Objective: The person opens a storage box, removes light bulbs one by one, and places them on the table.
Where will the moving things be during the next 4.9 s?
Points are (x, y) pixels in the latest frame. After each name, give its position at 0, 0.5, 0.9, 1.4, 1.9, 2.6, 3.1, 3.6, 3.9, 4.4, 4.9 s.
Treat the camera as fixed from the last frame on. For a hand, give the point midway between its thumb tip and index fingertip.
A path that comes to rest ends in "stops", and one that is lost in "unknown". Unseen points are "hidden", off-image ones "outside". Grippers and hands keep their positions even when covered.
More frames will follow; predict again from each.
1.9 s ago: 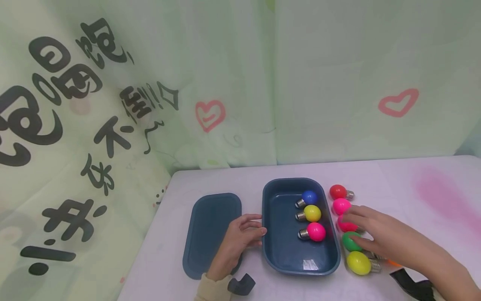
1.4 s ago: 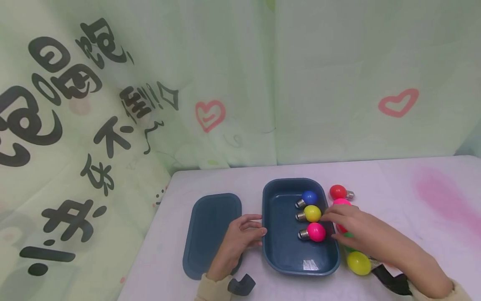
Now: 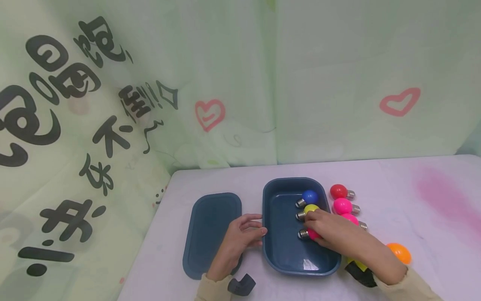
pink light bulb: (312, 233) (312, 231) (317, 226) (338, 221) (358, 222) (378, 228) (385, 232) stops
right hand: (314, 235) (314, 235) (320, 232) (339, 225) (357, 229) (375, 238) (381, 238) (382, 238) (377, 236) (355, 225) (333, 217)

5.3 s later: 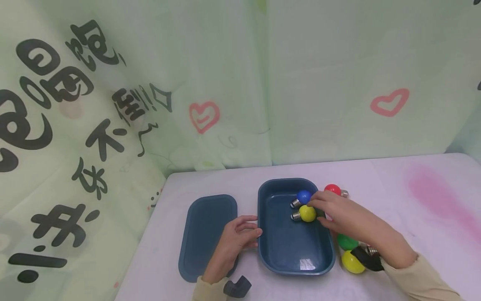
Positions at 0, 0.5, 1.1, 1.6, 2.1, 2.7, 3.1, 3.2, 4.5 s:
yellow light bulb: (304, 214) (304, 214) (303, 216) (302, 217) (309, 210) (324, 204) (339, 201) (345, 201) (368, 210)
right hand: (318, 215) (311, 213) (308, 216) (308, 217) (314, 213) (329, 210) (344, 208) (348, 207) (369, 217)

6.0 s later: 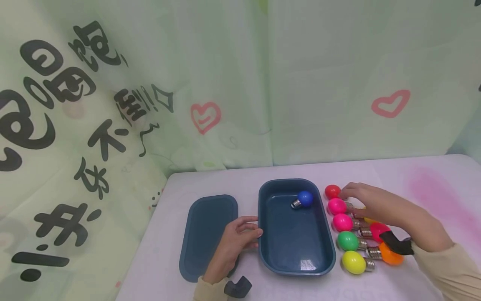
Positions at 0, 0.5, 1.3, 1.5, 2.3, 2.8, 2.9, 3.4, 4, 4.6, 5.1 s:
blue light bulb: (304, 199) (304, 199) (303, 200) (303, 200) (301, 204) (307, 198) (308, 198) (324, 191) (344, 193) (357, 194) (361, 197)
right hand: (347, 211) (326, 203) (307, 202) (306, 203) (306, 206) (313, 201) (314, 200) (329, 197) (347, 198) (357, 199) (361, 201)

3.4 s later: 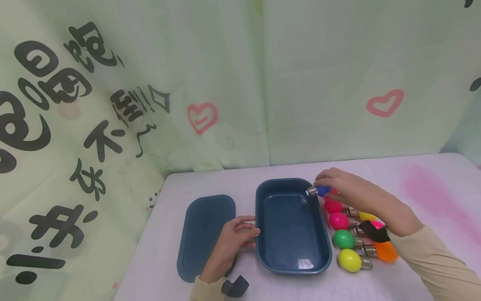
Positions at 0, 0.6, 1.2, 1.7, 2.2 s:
blue light bulb: (320, 190) (340, 192) (353, 193) (357, 196) (358, 197)
right hand: (325, 196) (343, 197) (353, 198) (358, 200) (358, 202)

